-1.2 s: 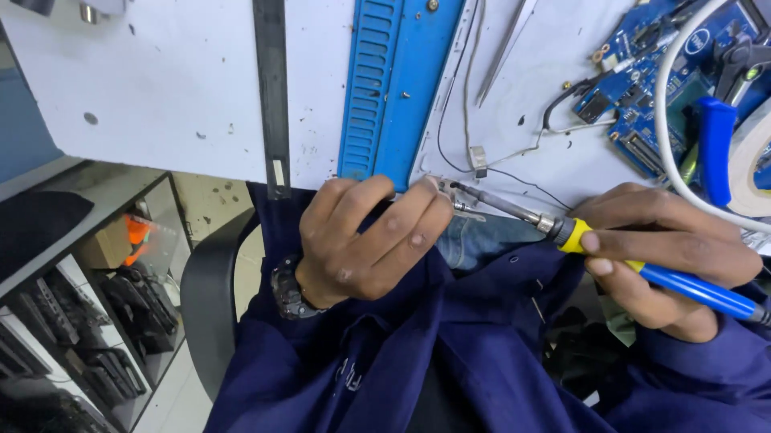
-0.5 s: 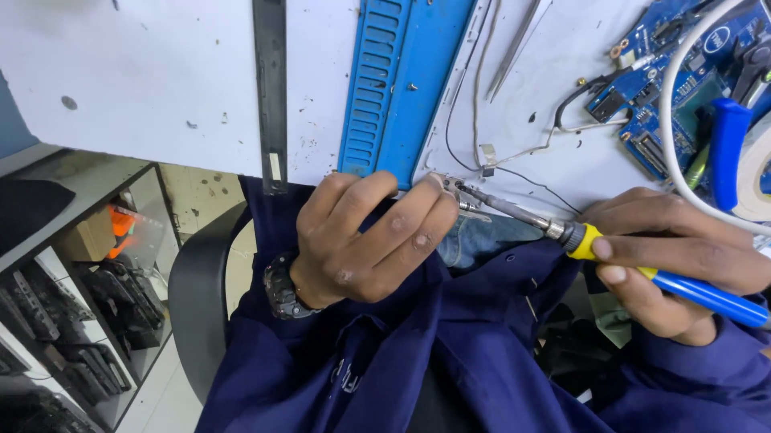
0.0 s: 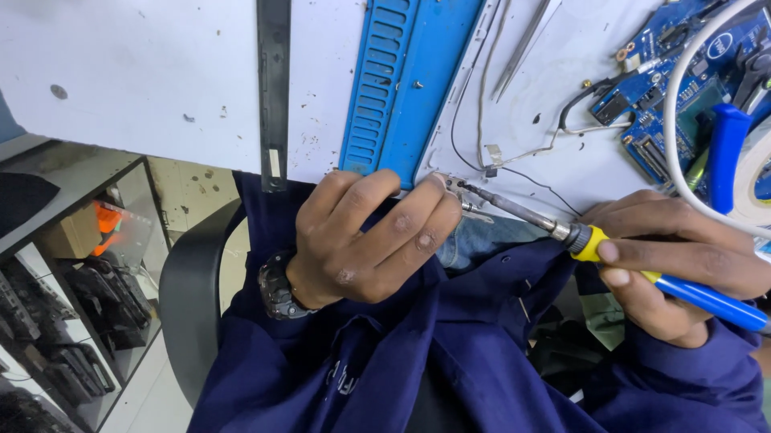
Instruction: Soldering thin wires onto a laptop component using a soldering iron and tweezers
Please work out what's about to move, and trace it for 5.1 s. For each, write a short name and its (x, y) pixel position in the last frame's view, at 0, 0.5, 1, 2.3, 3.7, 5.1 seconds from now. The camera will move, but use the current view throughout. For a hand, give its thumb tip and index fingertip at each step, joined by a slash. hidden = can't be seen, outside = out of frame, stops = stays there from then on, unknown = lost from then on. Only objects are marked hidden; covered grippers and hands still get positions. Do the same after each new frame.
blue and yellow soldering iron: (610, 251) (609, 251) (624, 256) (609, 252) (620, 255) (649, 269)
left hand: (436, 186)/(450, 201) (422, 187)/(443, 207) (429, 186)/(446, 205) (448, 173)/(460, 196) (451, 177)/(462, 200) (435, 192)/(451, 212)
right hand: (609, 270)/(601, 251) (613, 266)/(602, 250) (591, 261)/(593, 251) (592, 268)/(606, 232) (615, 269)/(598, 249) (630, 289)/(645, 259)

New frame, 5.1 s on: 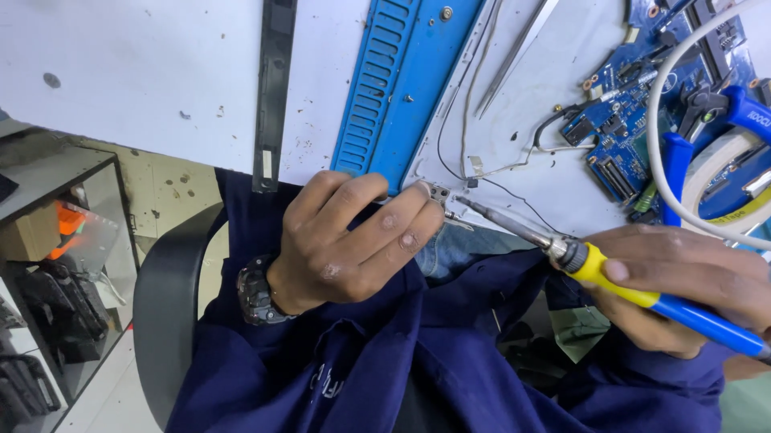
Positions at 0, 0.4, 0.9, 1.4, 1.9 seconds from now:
blue and yellow soldering iron: (608, 273) (652, 271) (603, 278) (581, 279) (574, 279)
right hand: (592, 292)/(604, 263) (664, 300)/(661, 271) (606, 293)/(601, 261) (578, 302)/(565, 258) (560, 293)/(552, 256)

